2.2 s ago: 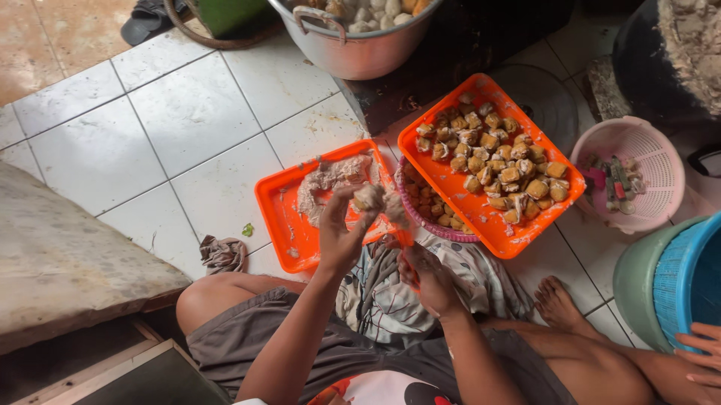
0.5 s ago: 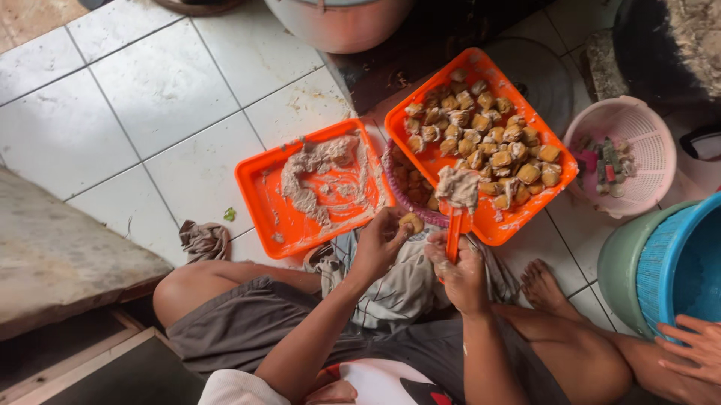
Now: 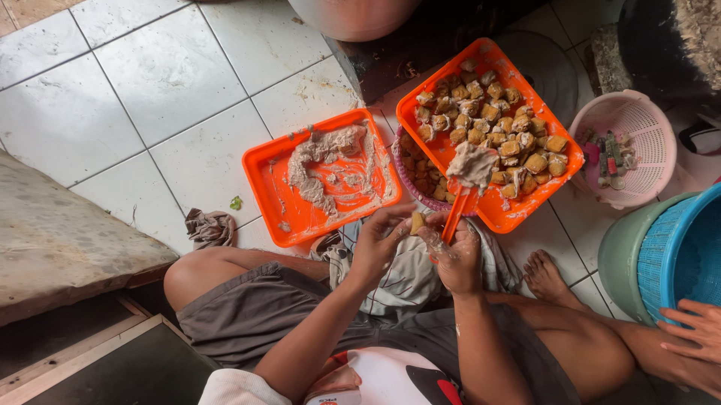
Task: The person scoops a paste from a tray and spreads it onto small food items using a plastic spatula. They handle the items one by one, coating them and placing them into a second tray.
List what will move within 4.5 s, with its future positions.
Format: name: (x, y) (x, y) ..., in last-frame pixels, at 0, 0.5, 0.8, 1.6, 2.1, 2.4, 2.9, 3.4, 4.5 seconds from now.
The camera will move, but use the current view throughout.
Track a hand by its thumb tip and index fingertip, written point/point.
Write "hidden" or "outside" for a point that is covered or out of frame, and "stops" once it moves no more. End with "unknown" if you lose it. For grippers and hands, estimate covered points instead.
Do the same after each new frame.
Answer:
orange plastic spatula: (463, 196) (451, 194) (453, 189) (421, 208) (431, 210) (438, 221) (518, 227) (557, 240) (419, 205)
fried tofu cube: (418, 223) (416, 223) (413, 225) (401, 201) (402, 202) (399, 206) (435, 142) (458, 137) (458, 137)
left hand: (413, 226)/(416, 211) (401, 225)/(400, 209) (399, 234)/(403, 212) (391, 209)/(391, 212) (380, 211)/(386, 202) (406, 223)/(395, 192) (446, 148)/(436, 129) (456, 222)/(442, 210) (367, 231)/(363, 219)
right hand: (423, 233)/(431, 219) (416, 229)/(423, 221) (423, 226)/(427, 219) (430, 233)/(422, 226) (438, 227)/(434, 217) (452, 236)/(458, 219) (514, 245)/(503, 235) (550, 256)/(522, 246) (422, 221)/(416, 221)

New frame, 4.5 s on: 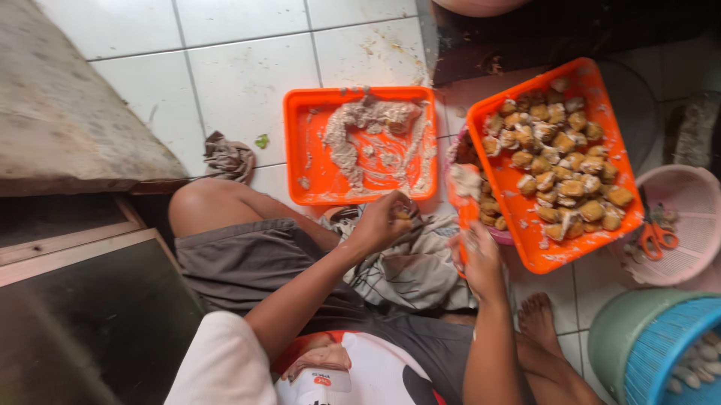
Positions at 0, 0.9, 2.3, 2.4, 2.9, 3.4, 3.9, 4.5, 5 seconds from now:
orange plastic spatula: (466, 214) (348, 153) (467, 194) (478, 199) (495, 211) (488, 204) (520, 255) (625, 322) (610, 320)
fried tofu cube: (402, 214) (325, 219) (442, 161) (450, 173) (451, 173) (446, 173) (499, 178) (519, 170) (519, 170)
left hand: (403, 222)/(404, 209) (327, 220)/(329, 213) (433, 175)/(435, 160) (440, 178)/(450, 160) (459, 203)/(459, 171) (447, 187)/(451, 165) (499, 198)/(505, 168) (480, 222)/(489, 216) (482, 208)/(488, 186)
right hand: (464, 231)/(457, 228) (353, 153)/(341, 161) (477, 220)/(472, 205) (488, 220)/(491, 203) (508, 237)/(517, 214) (497, 235)/(499, 215) (521, 274)/(497, 257) (618, 337)/(592, 312) (605, 338)/(578, 313)

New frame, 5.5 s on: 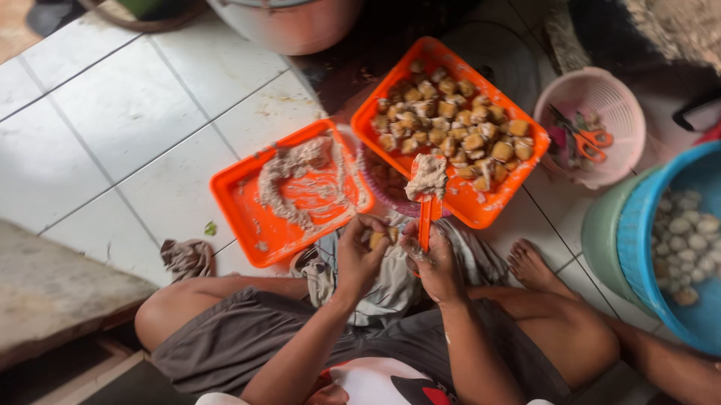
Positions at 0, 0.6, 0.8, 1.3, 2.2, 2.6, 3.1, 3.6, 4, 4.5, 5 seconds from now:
orange plastic spatula: (427, 205) (405, 188) (387, 214) (386, 219) (407, 226) (498, 223) (524, 225) (489, 232) (355, 214) (307, 189) (282, 180)
fried tofu cube: (379, 239) (373, 210) (364, 200) (372, 207) (357, 215) (424, 160) (435, 164) stops
fried tofu cube: hidden hidden hidden hidden hidden hidden hidden hidden (277, 242) (250, 273) (250, 236)
left hand: (390, 234)/(382, 230) (352, 222)/(357, 222) (348, 214)/(348, 214) (337, 232)/(342, 217) (365, 237)/(347, 184) (437, 169)/(433, 131) (406, 212)/(404, 196) (408, 209)/(402, 199) (280, 243)/(277, 243) (256, 277)/(247, 281) (247, 241)/(253, 232)
right hand: (406, 239)/(407, 235) (388, 227)/(386, 224) (393, 230)/(368, 238) (390, 237)/(390, 225) (424, 248)/(413, 239) (498, 241)/(475, 234) (519, 239)/(492, 233) (489, 247)/(465, 245) (355, 221)/(355, 223) (312, 198)/(310, 197) (292, 190)/(289, 190)

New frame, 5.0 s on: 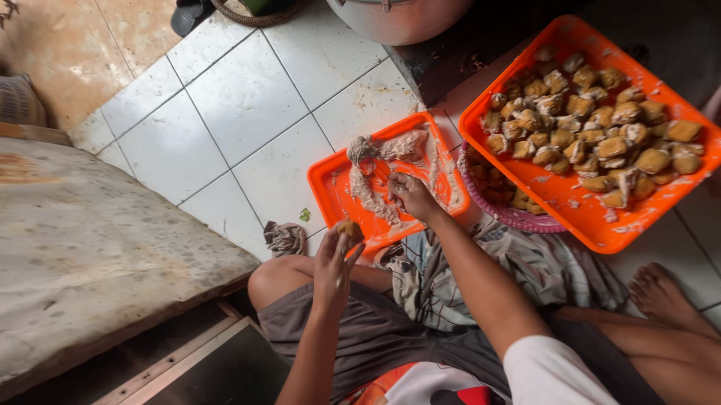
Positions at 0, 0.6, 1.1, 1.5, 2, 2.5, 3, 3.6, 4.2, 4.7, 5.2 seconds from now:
orange plastic spatula: (381, 172) (460, 221) (476, 228) (489, 221) (501, 249) (496, 234) (531, 248) (516, 245) (568, 257) outside outside
fried tofu cube: (349, 232) (442, 246) (442, 260) (453, 254) (443, 222) (470, 219) (472, 224) (460, 209) (523, 179) (541, 155) (541, 155)
left hand: (347, 237)/(352, 227) (437, 268)/(432, 252) (431, 264)/(440, 254) (443, 261)/(449, 255) (441, 225)/(440, 220) (466, 245)/(451, 201) (477, 264)/(478, 215) (457, 226)/(461, 200) (537, 212)/(540, 170) (530, 184)/(523, 162) (544, 191)/(537, 173)
right hand: (390, 184)/(387, 183) (447, 265)/(446, 256) (456, 277)/(458, 264) (465, 269)/(471, 260) (511, 271)/(494, 282) (509, 265)/(498, 253) (555, 268)/(559, 249) (542, 271)/(543, 245) (582, 273)/(546, 267) outside/(684, 298) (720, 299)/(678, 285)

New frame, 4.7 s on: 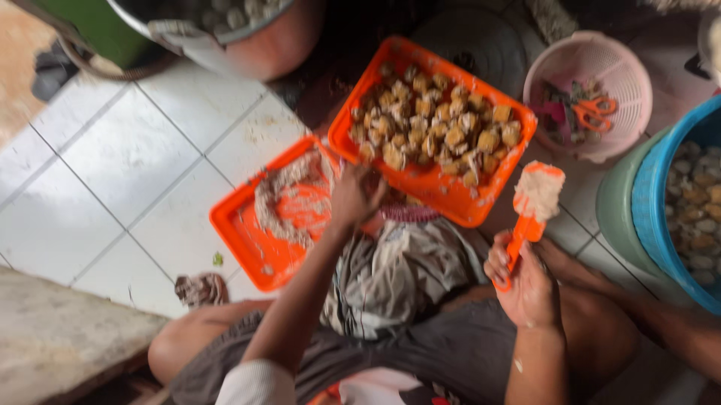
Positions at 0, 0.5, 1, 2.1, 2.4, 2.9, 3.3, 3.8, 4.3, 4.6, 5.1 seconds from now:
orange plastic spatula: (528, 224) (528, 213) (378, 195) (303, 183) (335, 205) (324, 229) (333, 221) (334, 243) (346, 252) (358, 244) (342, 260)
fried tofu cube: hidden hidden (345, 228) (287, 248) (288, 239) (315, 262) (325, 260) (299, 253) (305, 257) (270, 256) (288, 270)
left hand: (384, 178)/(375, 161) (417, 184)/(410, 170) (348, 234)/(338, 230) (280, 247)/(288, 236) (280, 239)/(284, 235) (306, 249)/(311, 260) (310, 261)/(313, 272) (297, 260)/(266, 226) (317, 274)/(318, 240) (282, 256)/(266, 241) (294, 277)/(282, 257)
right hand: (527, 239)/(500, 237) (526, 231)/(500, 229) (383, 215)/(375, 214) (313, 194)/(314, 201) (344, 215)/(341, 221) (324, 270)/(328, 255) (334, 260)/(336, 252) (350, 262)/(348, 253) (362, 266)/(360, 249) (372, 260)/(375, 243) (362, 278)/(355, 270)

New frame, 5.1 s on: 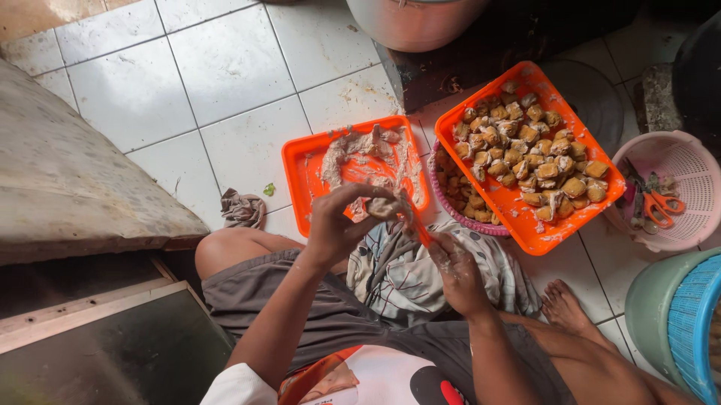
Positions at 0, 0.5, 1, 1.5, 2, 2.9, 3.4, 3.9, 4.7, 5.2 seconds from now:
orange plastic spatula: (416, 223) (490, 234) (539, 241) (549, 258) (526, 246) (398, 195) (363, 192) (374, 167) (428, 177) (442, 190)
fried tofu cube: (382, 207) (437, 187) (461, 135) hidden hidden hidden hidden hidden hidden hidden
fried tofu cube: hidden hidden hidden hidden hidden (294, 223) (313, 227) (320, 237) (402, 205) (410, 216)
left hand: (383, 216)/(383, 194) (447, 196)/(446, 174) (470, 144)/(465, 133) (466, 200)/(464, 176) (455, 204)/(456, 199) (287, 217)/(295, 212) (299, 228)/(308, 222) (314, 235)/(317, 232) (395, 208)/(383, 208) (397, 216)/(404, 216)
right hand: (430, 244)/(422, 236) (491, 251)/(473, 245) (539, 254)/(513, 250) (549, 273)/(521, 265) (518, 263)/(499, 251) (386, 215)/(383, 214) (366, 200)/(362, 201) (374, 177)/(369, 178) (401, 209)/(409, 203) (427, 222)/(422, 218)

